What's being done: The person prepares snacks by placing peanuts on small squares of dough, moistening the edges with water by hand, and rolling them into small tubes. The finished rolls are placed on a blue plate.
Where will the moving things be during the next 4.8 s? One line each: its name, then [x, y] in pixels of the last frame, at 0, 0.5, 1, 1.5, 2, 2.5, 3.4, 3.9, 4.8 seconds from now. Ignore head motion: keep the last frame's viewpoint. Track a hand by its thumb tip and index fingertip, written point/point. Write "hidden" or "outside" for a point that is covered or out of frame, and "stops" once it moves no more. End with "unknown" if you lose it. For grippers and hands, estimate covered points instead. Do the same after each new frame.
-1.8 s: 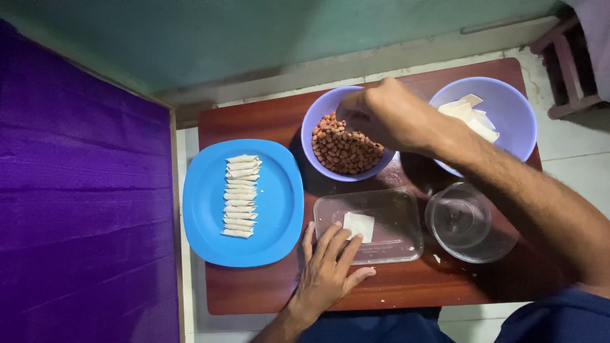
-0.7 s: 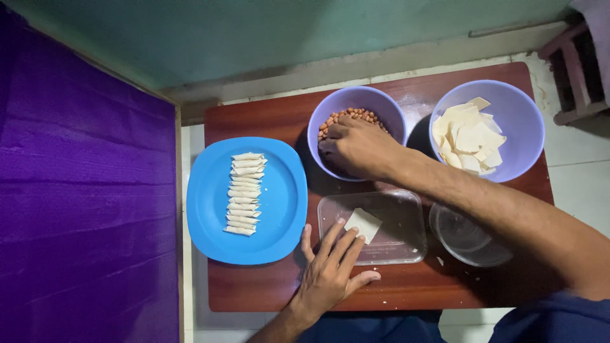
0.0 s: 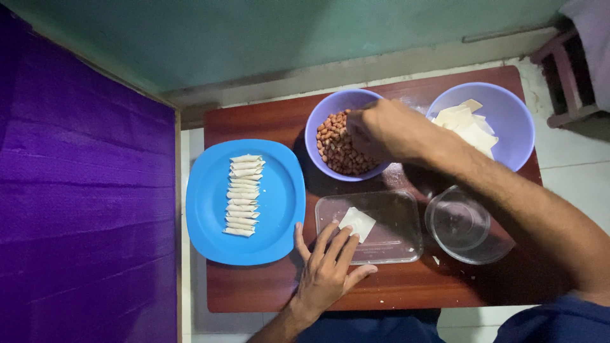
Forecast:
left hand: [379, 267]/[356, 240] [378, 266]/[359, 240] [378, 267]/[362, 244] [368, 260]/[357, 245] [363, 260]/[352, 245] [364, 261]/[353, 245] [360, 249]/[357, 249] [357, 249]/[356, 249] [356, 245]/[357, 247]
right hand: [358, 133]/[370, 136] [347, 136]/[360, 139] [347, 139]/[352, 148] [368, 155]/[368, 157] [379, 242]/[370, 237] [367, 248]/[362, 242] [368, 241]/[366, 242] [366, 238]/[366, 240] [367, 244]/[365, 242]

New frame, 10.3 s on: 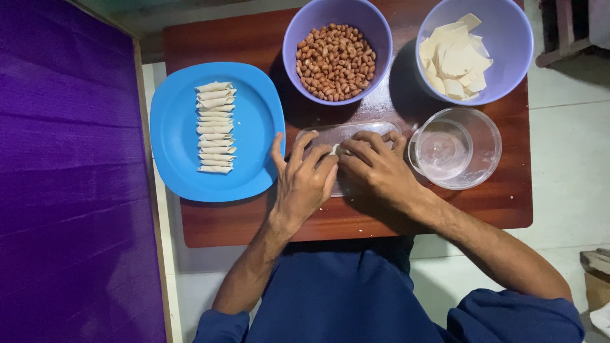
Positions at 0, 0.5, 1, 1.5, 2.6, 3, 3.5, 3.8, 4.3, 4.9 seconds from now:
small white dough wrapper: [335, 150] [335, 148] [336, 148] [336, 147] [328, 178] [339, 186] [342, 192] [336, 189] stops
left hand: [335, 163]/[334, 162] [334, 160]/[333, 159] [333, 155]/[331, 157] [334, 152]/[331, 154] [333, 183]/[338, 182] [342, 191]/[346, 192] [346, 197]/[344, 196] [341, 196]/[338, 192] [338, 192]/[331, 193] [337, 191]/[333, 192]
right hand: [346, 164]/[341, 160] [345, 161]/[340, 157] [345, 157]/[338, 152] [345, 155]/[339, 151] [343, 192]/[341, 182] [353, 207]/[350, 182] [357, 190]/[354, 188] [349, 185]/[349, 185] [344, 179]/[340, 183] [376, 169]/[368, 182]

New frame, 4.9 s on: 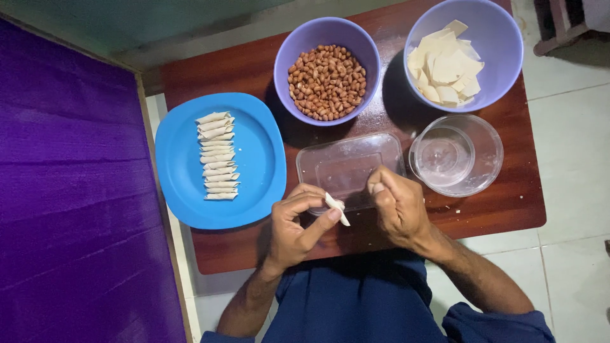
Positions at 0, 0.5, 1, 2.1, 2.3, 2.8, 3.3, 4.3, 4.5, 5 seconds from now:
small white dough wrapper: [336, 209] [326, 199] [326, 189] [342, 199] [339, 201] [329, 205] [328, 203] [320, 207] stops
left hand: [341, 211]/[337, 211] [329, 202]/[327, 204] [325, 191]/[332, 186] [341, 200]/[350, 194] [338, 206]/[346, 198] [331, 207]/[339, 207] [331, 207]/[337, 208] [319, 205]/[323, 203] [318, 209]/[323, 208] [323, 212]/[327, 204]
right hand: [378, 184]/[372, 197] [387, 172]/[378, 159] [464, 133]/[474, 127] [406, 225]/[422, 223] [370, 231]/[373, 230] [353, 232]/[355, 232] [344, 233]/[343, 223] [347, 225]/[347, 204] [332, 236]/[343, 208] [333, 236]/[349, 211]

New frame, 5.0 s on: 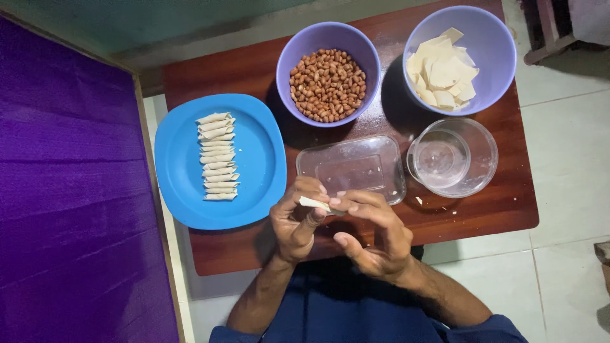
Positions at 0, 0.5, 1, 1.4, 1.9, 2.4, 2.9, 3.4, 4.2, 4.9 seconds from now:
small white dough wrapper: [319, 205] [324, 202] [329, 203] [330, 201] [329, 200] [326, 211] [333, 223] [331, 228] stops
left hand: [323, 209]/[327, 203] [330, 206]/[335, 207] [329, 205]/[336, 203] [339, 206]/[343, 206] [331, 203]/[336, 199] [334, 217]/[332, 205] [337, 227]/[329, 221] [338, 230]/[330, 226] [337, 232]/[327, 227] [339, 232]/[325, 220]
right hand: [334, 233]/[349, 208] [329, 240]/[342, 218] [338, 241]/[352, 222] [333, 241]/[345, 215] [336, 209]/[342, 203] [337, 214]/[338, 205] [338, 224]/[338, 217] [339, 230]/[337, 227] stops

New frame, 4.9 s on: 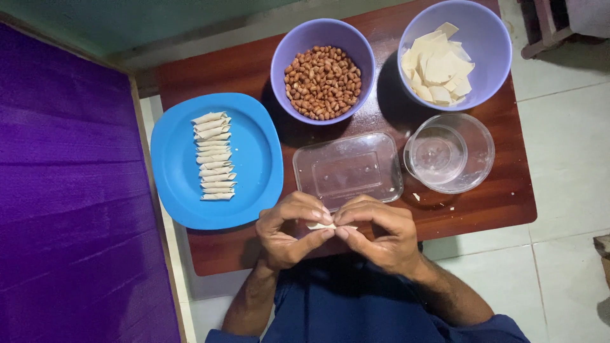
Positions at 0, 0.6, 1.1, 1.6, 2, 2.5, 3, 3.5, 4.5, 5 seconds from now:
small white dough wrapper: [333, 227] [329, 216] [323, 212] [328, 210] [344, 208] [347, 201] [358, 199] [357, 201] [345, 212] [337, 212]
left hand: [336, 230]/[322, 219] [332, 223]/[316, 197] [331, 220]/[305, 186] [336, 217]/[310, 184] [348, 216]/[324, 183] [347, 207]/[327, 176] [357, 203]/[329, 168] [356, 209]/[327, 172] [347, 221]/[319, 186] [339, 220]/[313, 185]
right hand: [336, 229]/[338, 224] [337, 228]/[337, 224] [332, 252]/[338, 222] [339, 250]/[344, 222] [363, 242]/[367, 214] [398, 197]/[433, 160] [412, 237]/[433, 215] [375, 263]/[386, 227] [374, 271]/[373, 239] [368, 272]/[369, 231]

